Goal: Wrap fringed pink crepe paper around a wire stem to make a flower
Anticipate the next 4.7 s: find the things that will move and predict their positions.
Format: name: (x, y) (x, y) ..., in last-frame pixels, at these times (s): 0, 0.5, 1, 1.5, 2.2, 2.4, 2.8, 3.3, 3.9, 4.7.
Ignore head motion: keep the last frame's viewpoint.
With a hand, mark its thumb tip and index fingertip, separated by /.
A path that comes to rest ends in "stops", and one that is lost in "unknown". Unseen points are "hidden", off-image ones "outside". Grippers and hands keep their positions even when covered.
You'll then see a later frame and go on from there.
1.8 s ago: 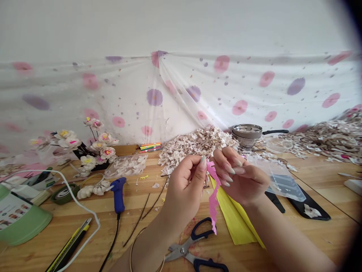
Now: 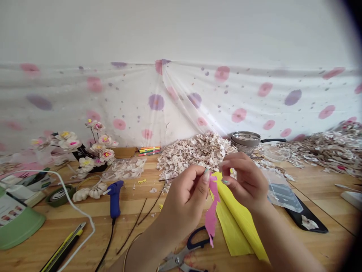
fringed pink crepe paper strip: (213, 207) (215, 215) (213, 215) (212, 216) (211, 220) (209, 215) (210, 194) (209, 180) (210, 178) (207, 163)
left hand: (211, 173)/(209, 187) (216, 176)/(214, 191) (216, 177)/(213, 192) (213, 177)/(213, 189) (209, 176)/(211, 186) (208, 176)/(209, 184) (207, 174)/(208, 180) (202, 174)/(205, 180) (211, 172)/(207, 188) (204, 173)/(206, 179)
right hand: (221, 181)/(220, 165) (220, 190)/(212, 182) (217, 188)/(212, 185) (216, 185)/(209, 185) (213, 182)/(211, 186) (212, 176)/(210, 183) (212, 168)/(214, 185) (212, 167)/(216, 183) (212, 182)/(209, 186) (208, 165)/(212, 185)

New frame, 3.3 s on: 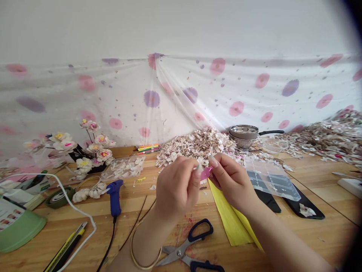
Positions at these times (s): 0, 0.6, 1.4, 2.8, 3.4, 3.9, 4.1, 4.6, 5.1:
fringed pink crepe paper strip: (206, 174) (207, 172) (204, 157) (200, 159) (200, 160) (202, 159) (205, 158) stops
left hand: (198, 168)/(202, 174) (207, 165)/(204, 182) (201, 167)/(203, 173) (205, 167)/(213, 167) (205, 171)/(212, 173) (206, 170)/(213, 171) (210, 170)/(218, 174) (213, 172)/(220, 176) (212, 173)/(220, 173)
right hand: (209, 160)/(213, 176) (209, 175)/(206, 180) (205, 159)/(209, 178) (211, 168)/(204, 163) (209, 168)/(202, 159) (211, 167)/(204, 161) (213, 170)/(207, 166) (217, 171)/(215, 173) (220, 172)/(213, 167)

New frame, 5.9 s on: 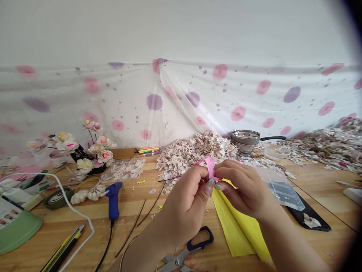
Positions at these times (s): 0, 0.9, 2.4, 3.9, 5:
fringed pink crepe paper strip: (210, 165) (210, 164) (214, 174) stops
left hand: (211, 181)/(213, 188) (209, 177)/(212, 183) (215, 183)/(215, 195) (212, 181)/(212, 194) (215, 183)/(215, 196)
right hand: (216, 184)/(212, 181) (212, 178)/(209, 181) (220, 190)/(211, 190) (217, 182)/(216, 189) (215, 177)/(223, 196)

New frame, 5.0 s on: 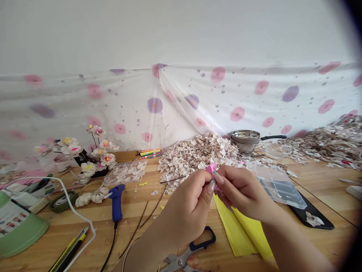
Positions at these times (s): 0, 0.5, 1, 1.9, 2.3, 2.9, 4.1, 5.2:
fringed pink crepe paper strip: (212, 171) (212, 172) (215, 174) (216, 179) (214, 178) (214, 181) (212, 184) (214, 179)
left hand: (214, 181)/(215, 194) (213, 180)/(215, 192) (218, 185)/(220, 195) (218, 189)/(222, 197) (220, 186)/(225, 192) (218, 191)/(221, 204) (211, 189)/(213, 202) (216, 187)/(216, 202)
right hand: (214, 176)/(222, 194) (224, 184)/(219, 182) (225, 193)/(218, 175) (228, 201)/(219, 176) (223, 193)/(216, 179) (229, 192)/(216, 183) (219, 193)/(214, 183) (221, 192)/(215, 193)

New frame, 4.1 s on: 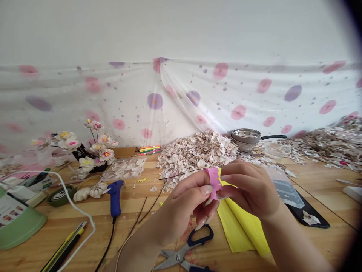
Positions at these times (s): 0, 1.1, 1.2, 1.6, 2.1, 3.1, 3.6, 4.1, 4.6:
fringed pink crepe paper strip: (214, 181) (215, 177) (216, 177) (214, 176) (213, 175) (208, 175) (209, 176) (213, 178) (215, 180)
left hand: (212, 187)/(213, 200) (218, 185)/(217, 200) (217, 186)/(217, 201) (214, 185)/(216, 198) (212, 183)/(213, 198) (209, 179)/(210, 196) (210, 180)/(213, 196) (216, 188)/(215, 202) (215, 189)/(213, 203)
right hand: (221, 191)/(216, 180) (222, 190)/(216, 191) (222, 189)/(216, 191) (224, 188)/(217, 191) (216, 178)/(222, 196) (219, 184)/(213, 187) (218, 183)/(213, 186) (216, 189)/(218, 191) (216, 186)/(222, 194)

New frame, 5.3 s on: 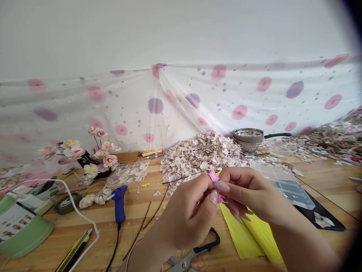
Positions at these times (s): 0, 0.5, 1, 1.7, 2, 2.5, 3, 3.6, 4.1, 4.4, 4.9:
fringed pink crepe paper strip: (215, 181) (211, 181) (215, 184) (216, 186) (212, 181) (213, 180) (213, 176) (212, 172) (212, 174) (213, 175) (208, 172)
left hand: (216, 192)/(213, 206) (211, 185)/(213, 200) (215, 190)/(212, 206) (214, 191)/(213, 206) (211, 185)/(211, 199) (217, 185)/(220, 194) (217, 183)/(218, 195) (222, 180)/(222, 191) (216, 181)/(222, 189) (216, 182)/(223, 193) (212, 180)/(211, 193)
right hand: (216, 183)/(223, 201) (219, 179)/(220, 193) (218, 193)/(221, 199) (226, 190)/(225, 200) (227, 189)/(222, 180) (218, 191)/(213, 180) (217, 180)/(212, 180) (216, 181)/(210, 177) (218, 175)/(213, 179) (220, 175)/(217, 181) (221, 177)/(214, 172)

